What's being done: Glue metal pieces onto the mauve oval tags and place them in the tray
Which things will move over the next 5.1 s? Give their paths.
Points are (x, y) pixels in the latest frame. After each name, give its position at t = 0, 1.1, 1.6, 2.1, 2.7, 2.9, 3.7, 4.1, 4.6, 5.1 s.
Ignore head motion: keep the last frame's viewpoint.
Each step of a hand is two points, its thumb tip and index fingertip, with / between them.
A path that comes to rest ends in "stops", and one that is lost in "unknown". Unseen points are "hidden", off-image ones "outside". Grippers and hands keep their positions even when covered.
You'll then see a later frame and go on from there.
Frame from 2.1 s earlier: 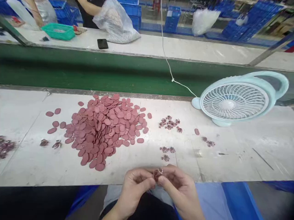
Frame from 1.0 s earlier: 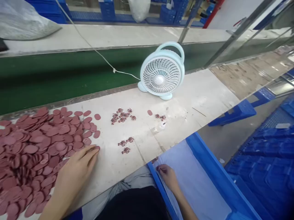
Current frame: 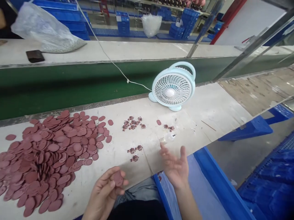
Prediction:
translucent glue bottle: (167, 139) (149, 181) (149, 181) (155, 161) (159, 146) (163, 141) stops
mauve oval tag: (118, 179) (112, 183) (110, 182) (113, 181) (112, 179) (108, 178) (104, 181) (108, 182) (107, 181) (110, 178)
small metal ornament: (134, 158) (134, 158) (134, 158) (134, 158) (134, 158) (134, 158) (136, 169) (121, 178) (120, 176) (122, 174)
left hand: (119, 178)/(119, 170) (115, 184)/(123, 174) (115, 183)/(122, 174) (116, 182)/(123, 174) (115, 180)/(120, 172) (111, 178)/(118, 170) (110, 182)/(115, 173) (113, 186)/(115, 174) (114, 185)/(113, 187) (115, 180)/(116, 184)
right hand: (183, 148)/(166, 146) (132, 184)/(139, 169) (133, 183)/(140, 169) unknown

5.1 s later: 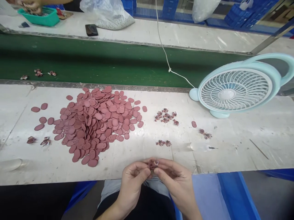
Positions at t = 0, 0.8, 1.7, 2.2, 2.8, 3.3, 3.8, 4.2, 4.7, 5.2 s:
mauve oval tag: (153, 166) (154, 164) (196, 183) (180, 180) (176, 179) (178, 180) (177, 179) (177, 179) (177, 179) (181, 180)
small metal ornament: (155, 164) (157, 163) (199, 183) (181, 181) (177, 178) (179, 179) (178, 179) (178, 178) (177, 178) (182, 179)
left hand: (149, 167)/(149, 172) (151, 167)/(153, 173) (142, 162)/(145, 147) (142, 159)/(145, 153) (145, 157)/(147, 152) (143, 157)/(148, 152) (146, 159)/(149, 153) (145, 159)/(148, 153) (145, 159)/(149, 153) (145, 163)/(150, 158)
right hand: (156, 169)/(154, 161) (158, 168)/(157, 161) (204, 189)/(200, 184) (180, 179)/(179, 179) (178, 177)/(177, 177) (178, 180)/(178, 184) (174, 180)/(175, 180) (177, 180)/(176, 183) (177, 178)/(178, 178) (212, 175)/(199, 173)

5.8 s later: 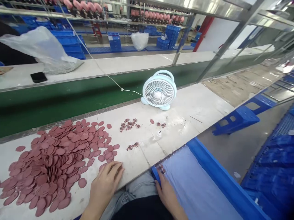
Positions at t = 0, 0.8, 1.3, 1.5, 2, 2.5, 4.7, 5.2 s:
translucent glue bottle: (157, 136) (157, 136) (155, 142) (147, 151) (138, 156) (139, 155) (153, 169) (157, 140)
mauve oval tag: hidden (127, 179) (121, 172) (121, 172) (123, 169) (118, 168) (119, 171) (116, 171)
left hand: (122, 170)/(121, 163) (125, 176)/(128, 172) (121, 176)/(122, 166) (124, 174)/(123, 166) (123, 166)/(124, 166) (116, 170)/(119, 164) (114, 171)/(120, 166) (112, 171)/(116, 166)
right hand: (157, 181)/(156, 168) (166, 157)/(159, 162) (156, 137)/(149, 139) (145, 147)/(139, 152) (134, 151)/(128, 155) (138, 149)/(131, 153) (134, 177)/(135, 160) (153, 139)/(147, 138)

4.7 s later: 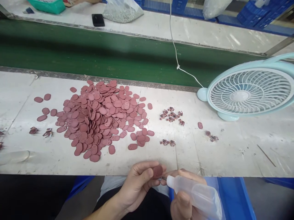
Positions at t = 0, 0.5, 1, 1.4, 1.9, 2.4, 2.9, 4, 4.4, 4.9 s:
translucent glue bottle: (195, 193) (208, 158) (203, 148) stops
mauve oval tag: (157, 172) (154, 170) (150, 163) (150, 162) (155, 171) (158, 177) (158, 173) (186, 178) hidden hidden
small metal ornament: (172, 143) (172, 143) (172, 143) (179, 150) (168, 177) (162, 174) (162, 171) (187, 178) hidden hidden
mauve oval tag: hidden hidden hidden hidden hidden hidden (133, 148) (138, 152) (136, 163) (145, 166)
left hand: (153, 169)/(157, 164) (150, 168)/(154, 163) (145, 162)/(148, 158) (146, 164)/(149, 158) (153, 175)/(155, 168) (156, 180)/(155, 181) (156, 177)/(156, 181) (136, 155)/(134, 148) (137, 156)/(132, 155) (136, 165)/(139, 156)
right hand: (173, 191)/(178, 170) (213, 159)/(201, 150) (185, 154)/(182, 146) (177, 151)/(175, 147) (166, 184)/(166, 177) (163, 181)/(160, 174) (162, 176)/(160, 172) (182, 171)/(182, 170) (179, 169)/(180, 168) (207, 180)/(204, 190)

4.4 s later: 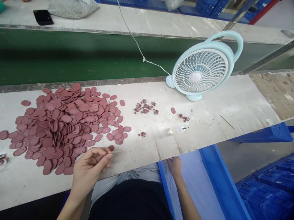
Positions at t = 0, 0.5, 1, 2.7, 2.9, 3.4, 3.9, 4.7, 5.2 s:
translucent glue bottle: (177, 130) (177, 130) (177, 132) (168, 156) (172, 135) (172, 129) stops
mauve oval tag: (105, 160) (112, 161) (125, 164) (122, 161) (119, 160) (116, 160) (117, 162) (119, 164) (121, 162)
small metal ornament: (142, 134) (142, 134) (142, 134) (142, 134) (142, 134) (141, 134) (139, 160) (137, 161) (137, 159)
left hand: (112, 154)/(106, 154) (109, 163)/(114, 153) (126, 165)/(130, 156) (127, 163)/(131, 154) (125, 162)/(129, 153) (121, 161)/(126, 152) (124, 166)/(126, 156) (128, 170)/(125, 166) (129, 167)/(127, 167)
right hand: (166, 154)/(168, 153) (184, 155)/(184, 165) (181, 128)/(171, 127) (160, 156)/(153, 151) (173, 130)/(166, 126) (142, 139)/(138, 131) (138, 163)/(136, 156) (132, 167)/(127, 162) (132, 164)/(130, 162)

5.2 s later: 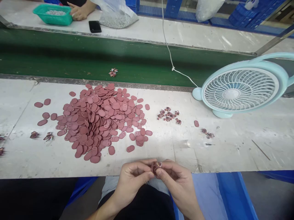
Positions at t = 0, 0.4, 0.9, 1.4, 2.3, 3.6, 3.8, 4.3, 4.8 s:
mauve oval tag: (155, 167) (183, 175) (190, 176) (186, 174) hidden hidden hidden hidden hidden
small metal ornament: (158, 166) (189, 174) (193, 177) (188, 173) hidden hidden hidden hidden hidden
mauve oval tag: (130, 149) (130, 149) (129, 149) (128, 155) (123, 158) (127, 155) (127, 153) (126, 157) (130, 158)
bunch of metal ornaments: (113, 72) (113, 72) (113, 72) (113, 72) (113, 72) (164, 96) (168, 99) (165, 102) (165, 102)
cluster of metal ornaments: (169, 115) (169, 115) (169, 115) (169, 115) (169, 115) (169, 115) (169, 115) (169, 130) (168, 145)
left hand: (154, 173)/(152, 172) (143, 165)/(145, 159) (133, 152)/(131, 150) (134, 157)/(130, 150) (128, 158)/(126, 157) (125, 157)/(130, 148) (125, 157)/(131, 148) (124, 161)/(130, 149) (127, 160)/(131, 151)
right hand: (158, 171)/(156, 168) (191, 178)/(190, 172) (191, 174)/(190, 173) (184, 168)/(186, 167) (199, 178)/(196, 183) (162, 95)/(163, 93) (168, 102)/(169, 98) (162, 138)/(166, 127) (207, 156)/(193, 148)

